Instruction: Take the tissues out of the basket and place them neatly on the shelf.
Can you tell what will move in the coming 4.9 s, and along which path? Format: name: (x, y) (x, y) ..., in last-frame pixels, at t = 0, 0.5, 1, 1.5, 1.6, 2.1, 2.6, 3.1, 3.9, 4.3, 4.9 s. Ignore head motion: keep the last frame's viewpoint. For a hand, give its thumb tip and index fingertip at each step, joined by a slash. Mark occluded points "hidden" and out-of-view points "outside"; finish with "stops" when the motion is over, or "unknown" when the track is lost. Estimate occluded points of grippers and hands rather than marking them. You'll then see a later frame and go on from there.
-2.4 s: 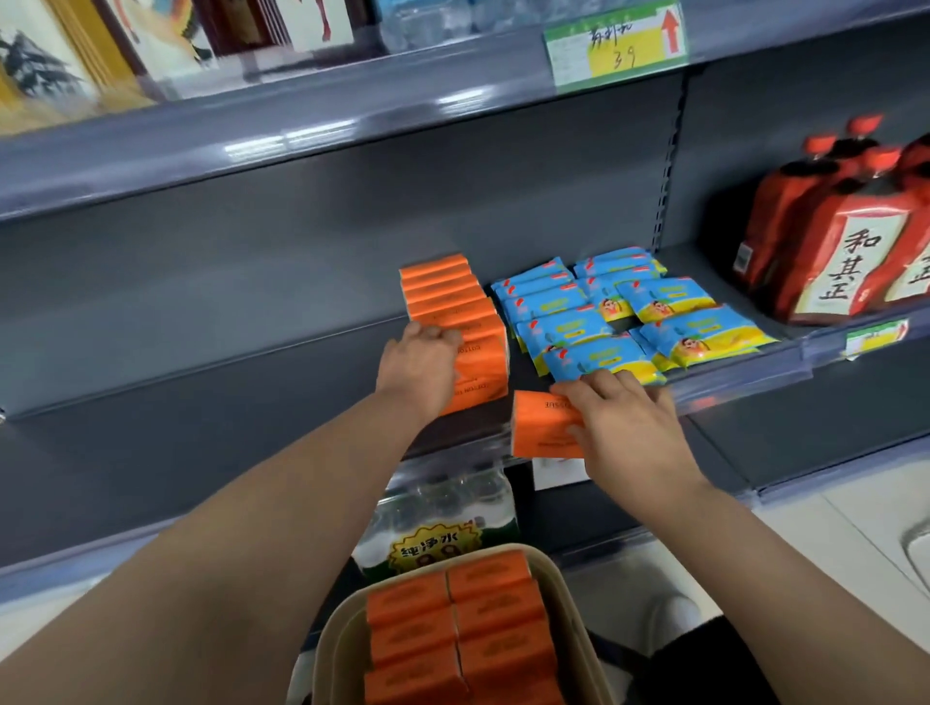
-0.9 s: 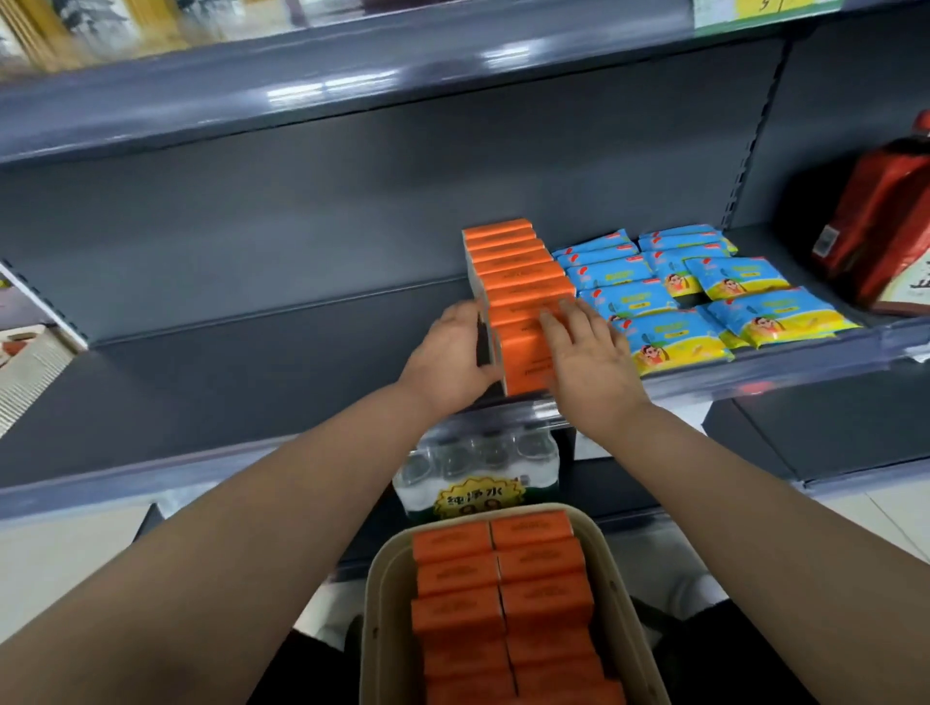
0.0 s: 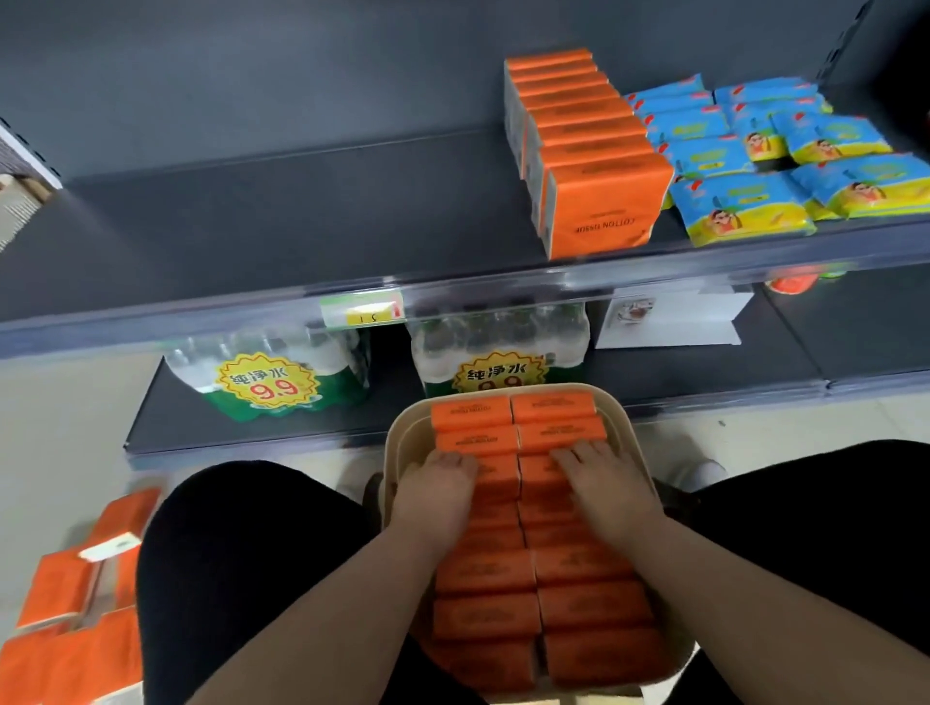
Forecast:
orange tissue pack: (485, 475) (493, 496) (433, 328) (426, 181) (441, 152) (467, 91) (470, 89) (466, 81) (460, 67) stops
orange tissue pack: (552, 471) (558, 482) (538, 328) (569, 108) (575, 80) (561, 84) (554, 71) (458, 126) (466, 129) (465, 111) (465, 111)
left hand: (463, 483)/(471, 463) (469, 490)/(477, 468) (411, 340)/(391, 320) (394, 170)/(389, 139) (405, 140)/(404, 113) (434, 82)/(443, 58) (421, 72)/(433, 30) (373, 117)/(387, 80) (391, 107)/(396, 66) (452, 301)/(459, 246) (500, 572)/(488, 542)
right hand: (567, 473)/(548, 442) (582, 475)/(567, 456) (574, 342)/(566, 297) (619, 80)/(613, 27) (630, 38)/outside (605, 22)/outside (581, 20)/outside (469, 76)/(448, 44) (493, 96)/(460, 38) (534, 363)/(505, 316) (577, 558)/(566, 512)

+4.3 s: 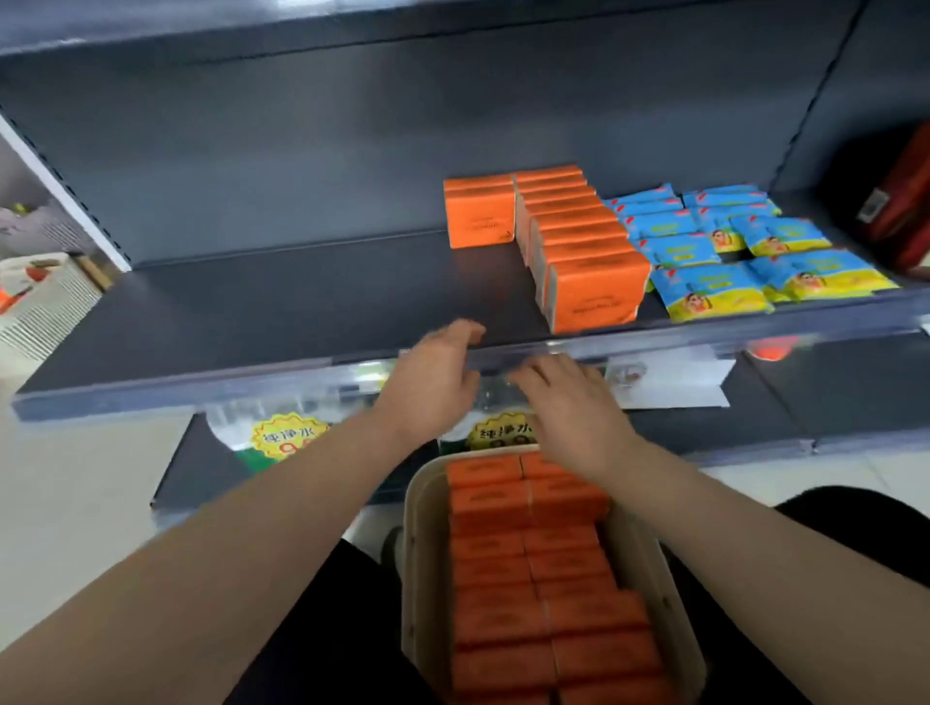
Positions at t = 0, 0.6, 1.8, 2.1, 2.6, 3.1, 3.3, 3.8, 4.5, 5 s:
orange tissue pack: (501, 622) (511, 619) (490, 409) (472, 293) (482, 223) (488, 212) (480, 205) stops
orange tissue pack: (596, 612) (589, 612) (574, 372) (560, 243) (564, 213) (551, 203) (489, 197) (492, 267) (485, 253) (481, 234)
left hand: (473, 368)/(479, 324) (516, 622)/(502, 593) (457, 415)/(456, 382) (438, 304)/(433, 270) (452, 224)/(455, 198) (448, 217)/(448, 187) (404, 211)/(408, 171) (436, 254)/(441, 233) (430, 264)/(443, 239) (501, 548)/(497, 519)
right hand: (542, 421)/(516, 381) (588, 607)/(575, 562) (614, 386)/(601, 340) (611, 238)/(592, 190) (602, 184)/(581, 142) (574, 169)/(562, 125) (512, 167)/(495, 128) (499, 227)/(479, 193) (477, 268)/(470, 224) (558, 567)/(548, 524)

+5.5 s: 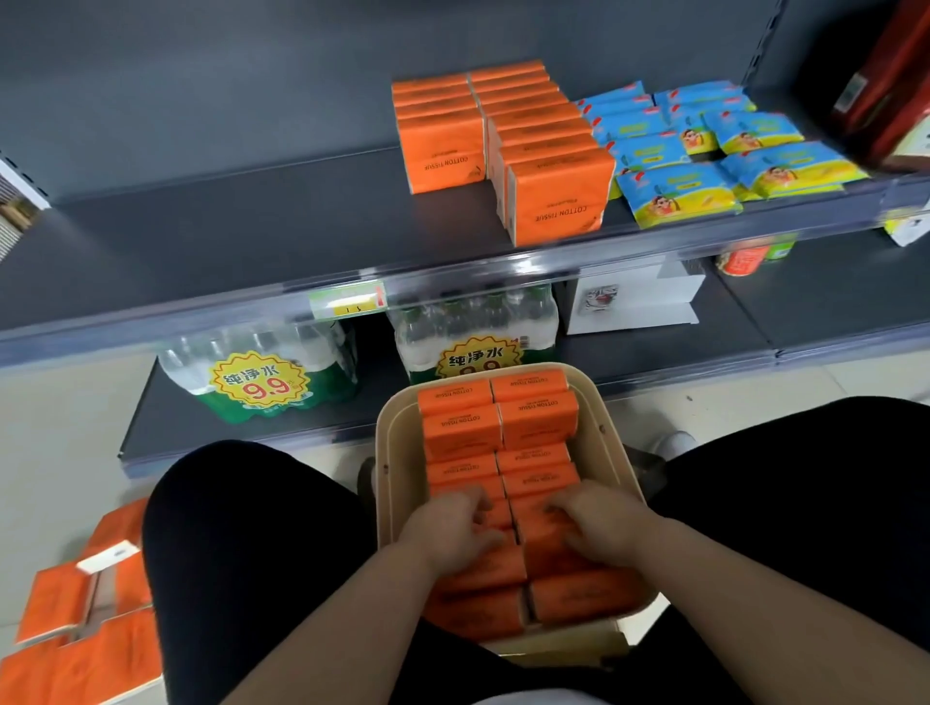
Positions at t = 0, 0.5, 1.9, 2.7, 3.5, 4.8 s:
orange tissue pack: (481, 567) (481, 549) (458, 150) hidden (444, 134) (444, 134)
orange tissue pack: (559, 545) (555, 502) (549, 105) (425, 153) (447, 166) (448, 157)
left hand: (503, 534)/(490, 505) (458, 549)/(470, 522) (424, 155)/(436, 119) (364, 178)/(378, 157) (393, 210)/(409, 184) (464, 433)/(463, 413)
right hand: (561, 535)/(542, 504) (578, 494)/(552, 462) (595, 104)/(565, 39) (458, 137)/(424, 103) (480, 237)/(450, 186) (556, 442)/(548, 430)

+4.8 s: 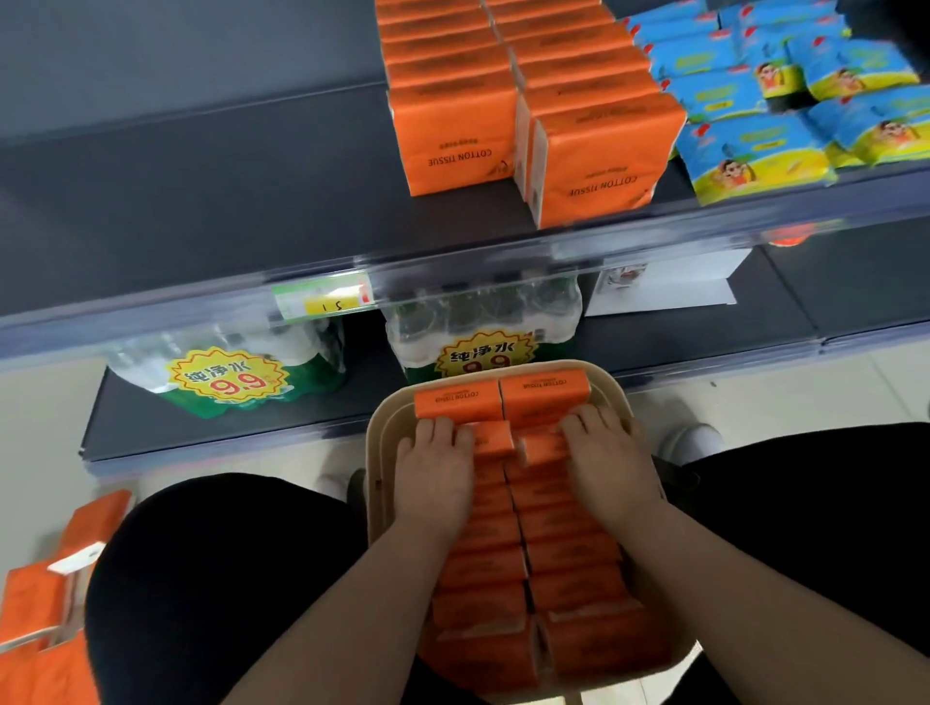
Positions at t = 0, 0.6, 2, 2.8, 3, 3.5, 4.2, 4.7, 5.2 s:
orange tissue pack: (480, 440) (470, 447) (459, 123) stops
orange tissue pack: (551, 446) (545, 430) (485, 208) (463, 195) (461, 193) (474, 189) stops
orange tissue pack: (484, 657) (484, 657) (484, 657) (484, 657) (484, 657) (484, 657) (484, 657) (484, 641) (490, 637)
orange tissue pack: (603, 640) (603, 640) (603, 640) (603, 640) (603, 640) (603, 640) (587, 624) (566, 579) (573, 573)
left hand: (469, 450)/(468, 424) (449, 465)/(446, 422) (371, 124)/(359, 63) (401, 200)/(392, 163) (377, 213)/(375, 161) (444, 472)/(459, 442) (489, 541)/(496, 524) (474, 627)/(472, 597) (498, 598)/(485, 569)
right hand: (577, 459)/(566, 444) (574, 437)/(557, 405) (527, 205)/(511, 140) (501, 179)/(444, 105) (526, 206)/(467, 133) (550, 460)/(535, 422) (570, 607)/(552, 556) (563, 571)/(538, 522) (574, 561)/(553, 517)

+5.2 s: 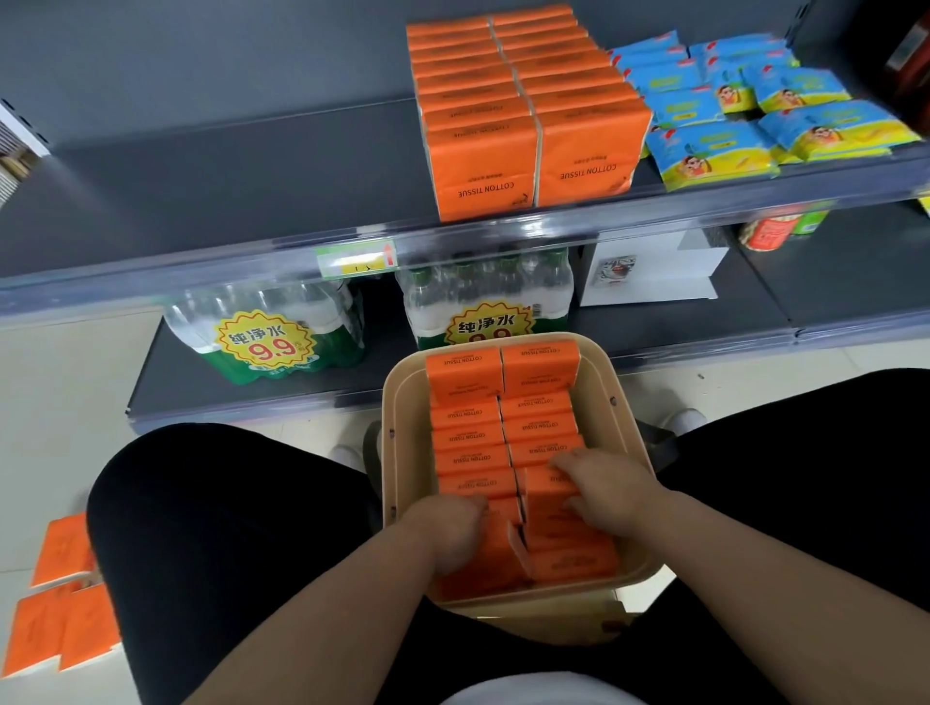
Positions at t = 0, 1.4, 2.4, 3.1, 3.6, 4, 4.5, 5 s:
orange tissue pack: (485, 555) (415, 238) (374, 69) (362, 38) stops
orange tissue pack: (559, 504) (522, 195) (480, 24) outside (373, 97) (382, 96) (375, 87) (375, 87)
left hand: (493, 524)/(483, 506) (389, 248)/(377, 210) (333, 57)/(346, 40) (275, 53)/(268, 4) (307, 103)/(318, 93) (335, 92)/(333, 71) (367, 115)/(362, 77) (454, 384)/(466, 359)
right hand: (561, 492)/(544, 457) (543, 206)/(539, 139) outside outside (368, 49)/(342, 30) (404, 41)/(376, 10) (416, 107)/(402, 62) (553, 371)/(537, 339)

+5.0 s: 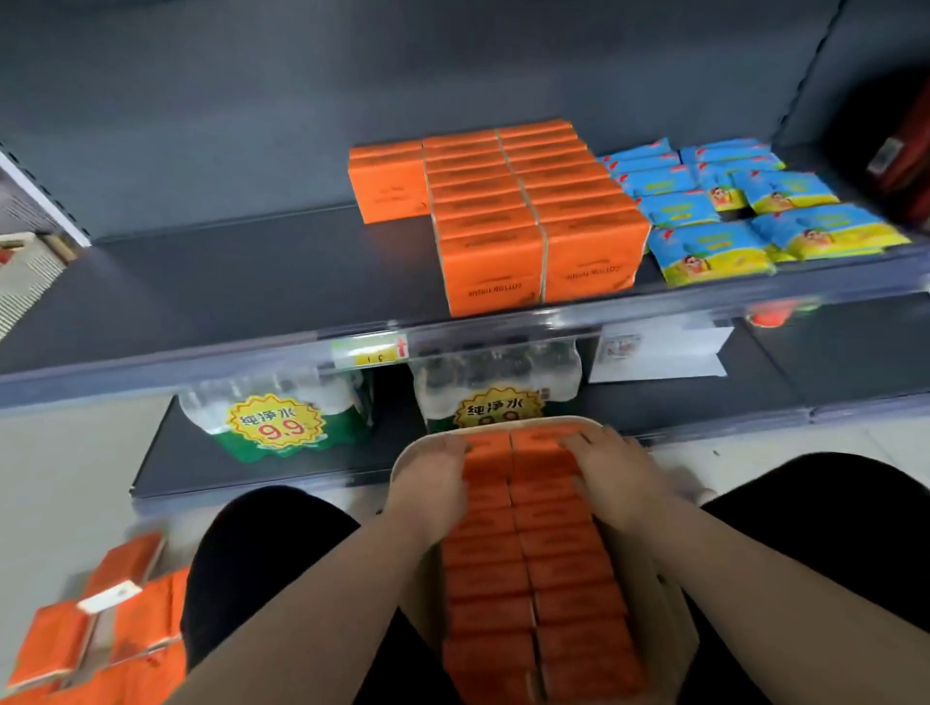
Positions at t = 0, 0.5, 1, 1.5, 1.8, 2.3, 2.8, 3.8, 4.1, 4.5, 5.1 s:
orange tissue pack: (484, 454) (484, 456) (488, 478) (476, 458) (454, 407) (367, 251) (391, 205) (383, 186) stops
orange tissue pack: (548, 449) (540, 460) (556, 503) (539, 482) (537, 412) (483, 192) (486, 151) (352, 208) (383, 209) (380, 200) (386, 215)
left hand: (464, 478)/(476, 451) (461, 461)/(467, 436) (468, 463)/(472, 448) (453, 465)/(453, 445) (434, 433)/(424, 397) (336, 252)/(325, 222) (357, 192)/(355, 165) (336, 220)/(324, 211) (358, 221)/(351, 217) (334, 220)/(332, 200) (452, 437)/(466, 407)
right hand: (564, 466)/(547, 430) (559, 451)/(544, 424) (576, 484)/(562, 469) (573, 481)/(551, 455) (572, 429)/(549, 382) (527, 191)/(502, 132) (505, 140)/(488, 88) (369, 187)/(338, 164) (406, 183)/(376, 152) (427, 186)/(399, 147) (544, 403)/(524, 374)

